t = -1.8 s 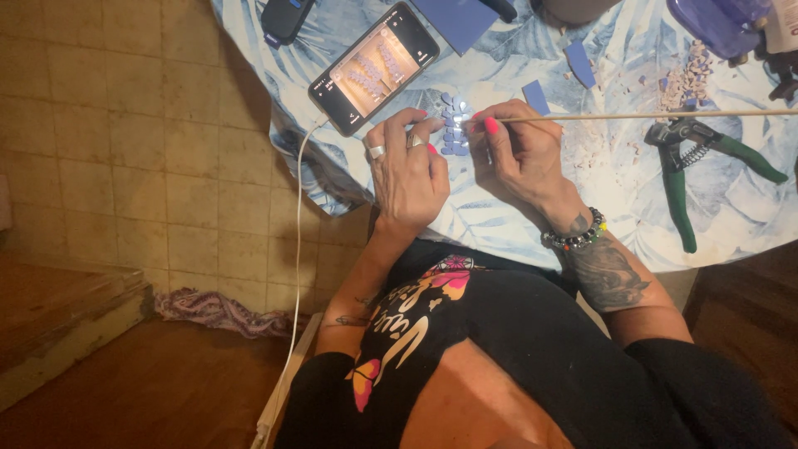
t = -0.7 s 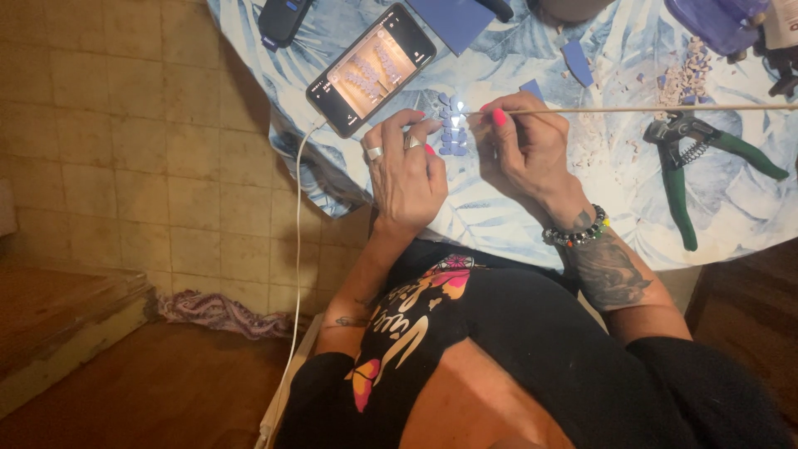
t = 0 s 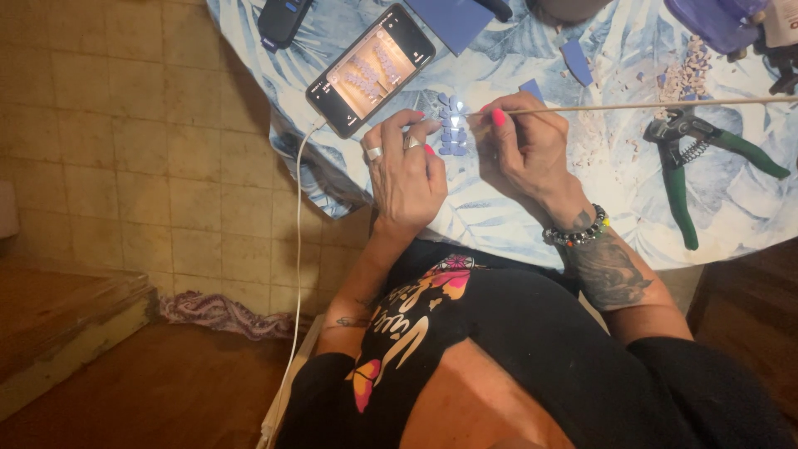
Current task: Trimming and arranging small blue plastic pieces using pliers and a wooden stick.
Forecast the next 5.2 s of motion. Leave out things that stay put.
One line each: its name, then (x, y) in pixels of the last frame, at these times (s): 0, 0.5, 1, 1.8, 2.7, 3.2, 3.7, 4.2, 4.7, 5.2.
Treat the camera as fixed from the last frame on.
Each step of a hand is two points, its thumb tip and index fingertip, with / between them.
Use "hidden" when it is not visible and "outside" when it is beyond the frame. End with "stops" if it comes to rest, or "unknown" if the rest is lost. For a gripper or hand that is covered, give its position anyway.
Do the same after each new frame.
long thin wooden stick: (636, 106) (635, 108) (633, 108) (636, 112) (637, 111) (632, 126) (629, 134) (629, 135) (629, 134) (634, 119)
right hand: (491, 108)/(477, 115) (491, 112)/(477, 117) (495, 113)/(480, 117) (495, 113)/(480, 119) (493, 115)/(479, 119) (487, 117)/(475, 121) (478, 121)/(468, 119) (477, 123)/(467, 123) (480, 122)/(467, 120) (492, 117)/(479, 123)

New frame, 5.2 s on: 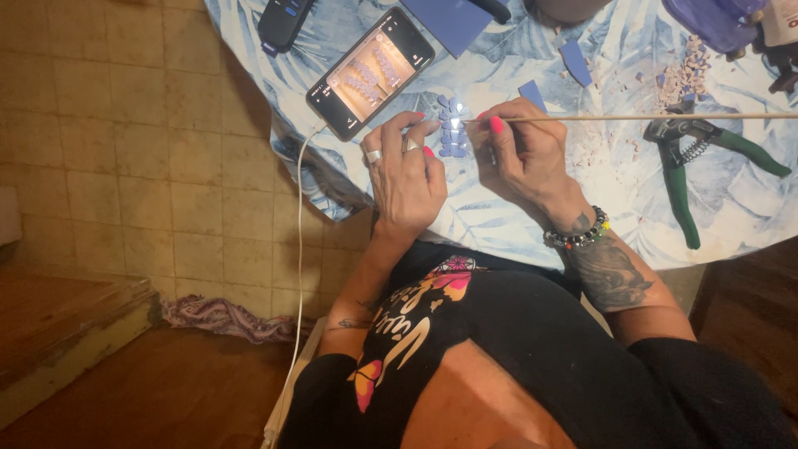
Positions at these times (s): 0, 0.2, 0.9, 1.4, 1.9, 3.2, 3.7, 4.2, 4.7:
long thin wooden stick: (633, 117) (634, 118) (636, 109) (639, 101) (637, 123) (624, 153) stops
left hand: (423, 151)/(436, 124) (423, 150)/(436, 123) (423, 150)/(437, 124) (402, 152)/(398, 124) (405, 152)/(410, 126) (416, 145)/(426, 123) stops
right hand: (491, 117)/(478, 124) (490, 117)/(476, 123) (496, 115)/(481, 122) (502, 112)/(487, 121) (497, 114)/(480, 116) (478, 125)/(466, 120) stops

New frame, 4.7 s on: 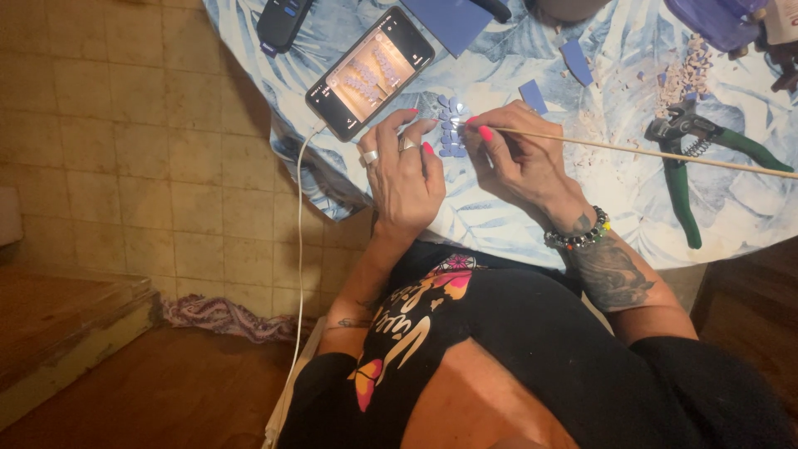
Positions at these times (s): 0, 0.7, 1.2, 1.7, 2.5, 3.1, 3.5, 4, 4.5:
long thin wooden stick: (626, 150) (630, 131) (628, 128) (632, 124) (632, 126) (633, 120) (633, 103) (632, 126) (624, 142)
left hand: (422, 148)/(431, 123) (420, 147)/(432, 124) (420, 149)/(433, 133) (421, 149)/(432, 133) (419, 148)/(432, 132) (413, 149)/(420, 124) (397, 151)/(395, 128) (421, 147)/(427, 129) (420, 147)/(430, 129)
right hand: (478, 126)/(464, 122) (479, 128)/(466, 126) (483, 124)/(471, 125) (489, 120)/(474, 124) (491, 119)/(478, 122) (495, 119)/(480, 123) (497, 120)/(484, 131) (488, 119)/(474, 123) (478, 124)/(468, 122)

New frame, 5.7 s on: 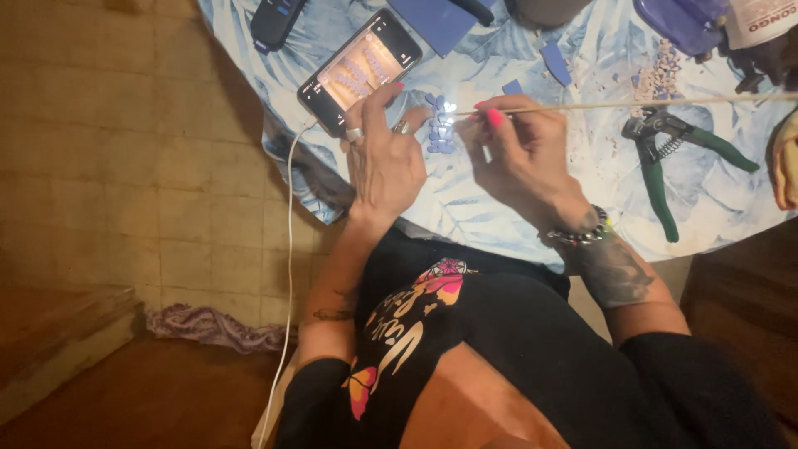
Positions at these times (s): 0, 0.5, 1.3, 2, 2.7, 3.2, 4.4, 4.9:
long thin wooden stick: (630, 104) (612, 109) (616, 109) (603, 100) (601, 103) (603, 122) (547, 115) (547, 115)
left hand: (404, 137)/(424, 120) (391, 140)/(416, 124) (393, 140)/(415, 121) (391, 137)/(410, 118) (391, 135)/(410, 121) (392, 135)/(409, 115) (383, 132)/(403, 114) (384, 132)/(404, 113)
right hand: (481, 112)/(467, 114) (471, 119)/(465, 125) (483, 116)/(472, 116) (474, 119)/(464, 124) (472, 121)/(464, 123) (474, 115)/(464, 112) (442, 92)/(430, 84) (449, 95)/(435, 82)

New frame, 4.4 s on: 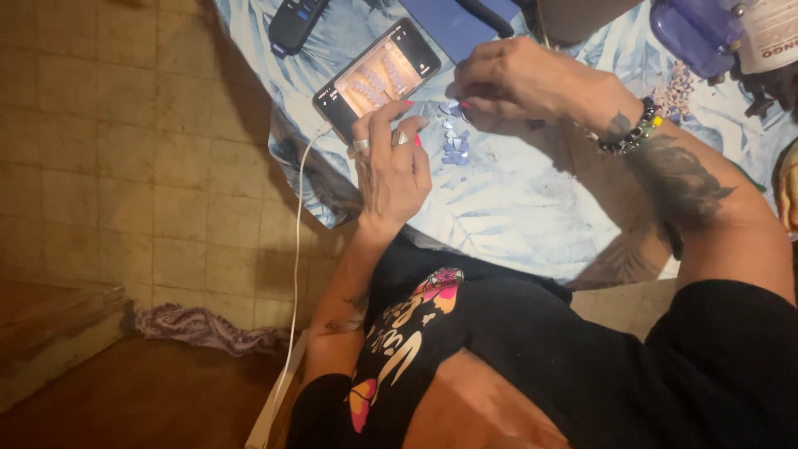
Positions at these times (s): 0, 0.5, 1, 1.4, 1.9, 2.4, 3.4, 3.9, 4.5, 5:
small blue plastic piece: (459, 106) (460, 103) (457, 119) (458, 120) (459, 121) (458, 123) (451, 120) (447, 122) (460, 120) (469, 117)
left hand: (403, 142)/(424, 124) (404, 142)/(424, 124) (405, 141)/(425, 124) (405, 139)/(426, 123) (407, 140)/(425, 123) (407, 140)/(425, 125) (406, 141)/(426, 124) (406, 141)/(424, 124) (419, 151)/(444, 130) (416, 153)/(446, 139)
right hand: (464, 103)/(450, 95) (469, 106)/(455, 93) (467, 130)/(458, 120) (467, 124)/(455, 117) (467, 128)/(453, 121) (467, 130)/(453, 122) (462, 121)/(446, 113) (459, 124)/(445, 114) (468, 123)/(459, 112) (478, 117)/(467, 109)

